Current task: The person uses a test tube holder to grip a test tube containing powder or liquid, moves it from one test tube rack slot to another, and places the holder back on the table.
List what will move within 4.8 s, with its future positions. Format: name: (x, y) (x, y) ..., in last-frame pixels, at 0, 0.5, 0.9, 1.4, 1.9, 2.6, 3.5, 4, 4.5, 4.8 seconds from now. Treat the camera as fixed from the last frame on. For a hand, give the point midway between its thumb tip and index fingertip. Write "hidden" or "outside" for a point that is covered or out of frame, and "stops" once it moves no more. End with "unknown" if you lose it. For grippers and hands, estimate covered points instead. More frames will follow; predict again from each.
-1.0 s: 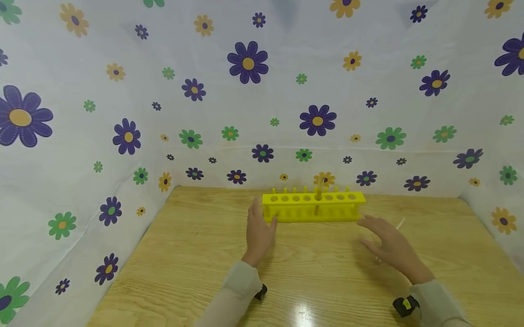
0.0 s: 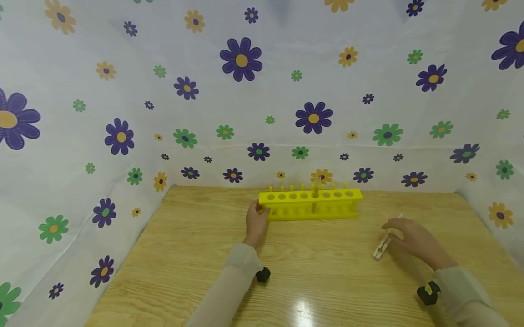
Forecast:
wooden test tube holder: (386, 240) (386, 239) (385, 240) (386, 240) (386, 244) (384, 244) (388, 236) (393, 227) (392, 213) (392, 209)
right hand: (370, 228) (369, 231) (368, 233) (369, 235) (371, 240) (372, 241) (374, 235) (379, 227) (382, 220) (380, 216)

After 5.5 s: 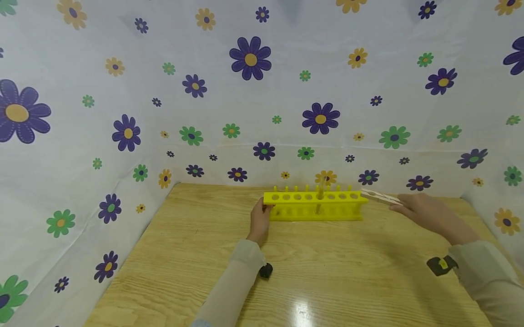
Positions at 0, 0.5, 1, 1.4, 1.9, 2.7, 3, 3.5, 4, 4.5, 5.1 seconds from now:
wooden test tube holder: (389, 199) (380, 188) (368, 181) (363, 179) (357, 178) (351, 176) (349, 175) (346, 174) (344, 175) stops
right hand: (378, 208) (373, 197) (362, 191) (356, 187) (351, 185) (343, 183) (342, 182) (337, 182) (335, 182) stops

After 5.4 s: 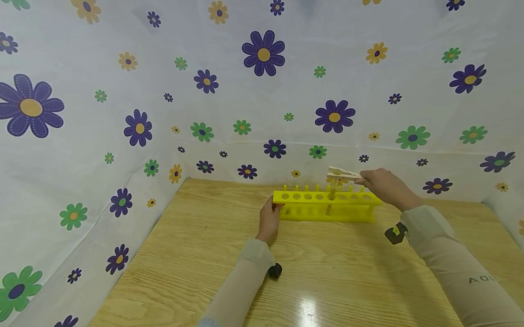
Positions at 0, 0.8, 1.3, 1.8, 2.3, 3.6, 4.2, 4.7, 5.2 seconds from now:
wooden test tube holder: (355, 177) (354, 178) (354, 180) (354, 181) (353, 181) (353, 184) (352, 187) (351, 189) (350, 192)
right hand: (345, 184) (345, 187) (346, 188) (346, 188) (345, 189) (344, 191) (344, 194) (343, 197) (342, 200)

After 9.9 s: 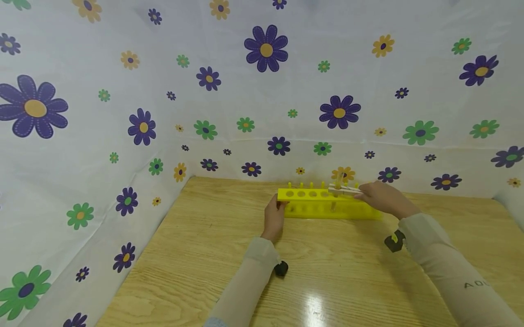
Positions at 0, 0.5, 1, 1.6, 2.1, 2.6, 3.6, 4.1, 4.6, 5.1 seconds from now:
wooden test tube holder: (355, 191) (357, 188) (358, 186) (360, 182) (360, 179) (359, 177) (364, 174) (370, 174) (376, 175) (380, 174)
glass test tube with brownish contents: (337, 190) (339, 187) (339, 185) (340, 181) (341, 177) (340, 175) (345, 173) (350, 174) (355, 173) (360, 173)
right hand: (344, 198) (343, 191) (344, 188) (346, 185) (346, 181) (347, 181) (355, 183) (359, 182) (362, 178) (365, 176)

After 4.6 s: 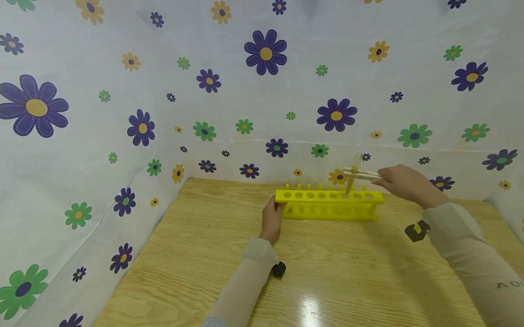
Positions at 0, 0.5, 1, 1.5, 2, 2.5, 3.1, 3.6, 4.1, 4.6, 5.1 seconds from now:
wooden test tube holder: (372, 176) (376, 176) (378, 176) (380, 176) (382, 177) (384, 177) (383, 179) (383, 181) (382, 183) (380, 187) (378, 190)
glass test tube with brownish contents: (352, 174) (356, 174) (358, 174) (361, 174) (363, 175) (363, 175) (364, 177) (363, 179) (362, 181) (361, 185) (360, 189)
right hand: (358, 180) (362, 178) (362, 177) (365, 181) (367, 182) (369, 185) (368, 188) (368, 187) (369, 191) (364, 190) (364, 192)

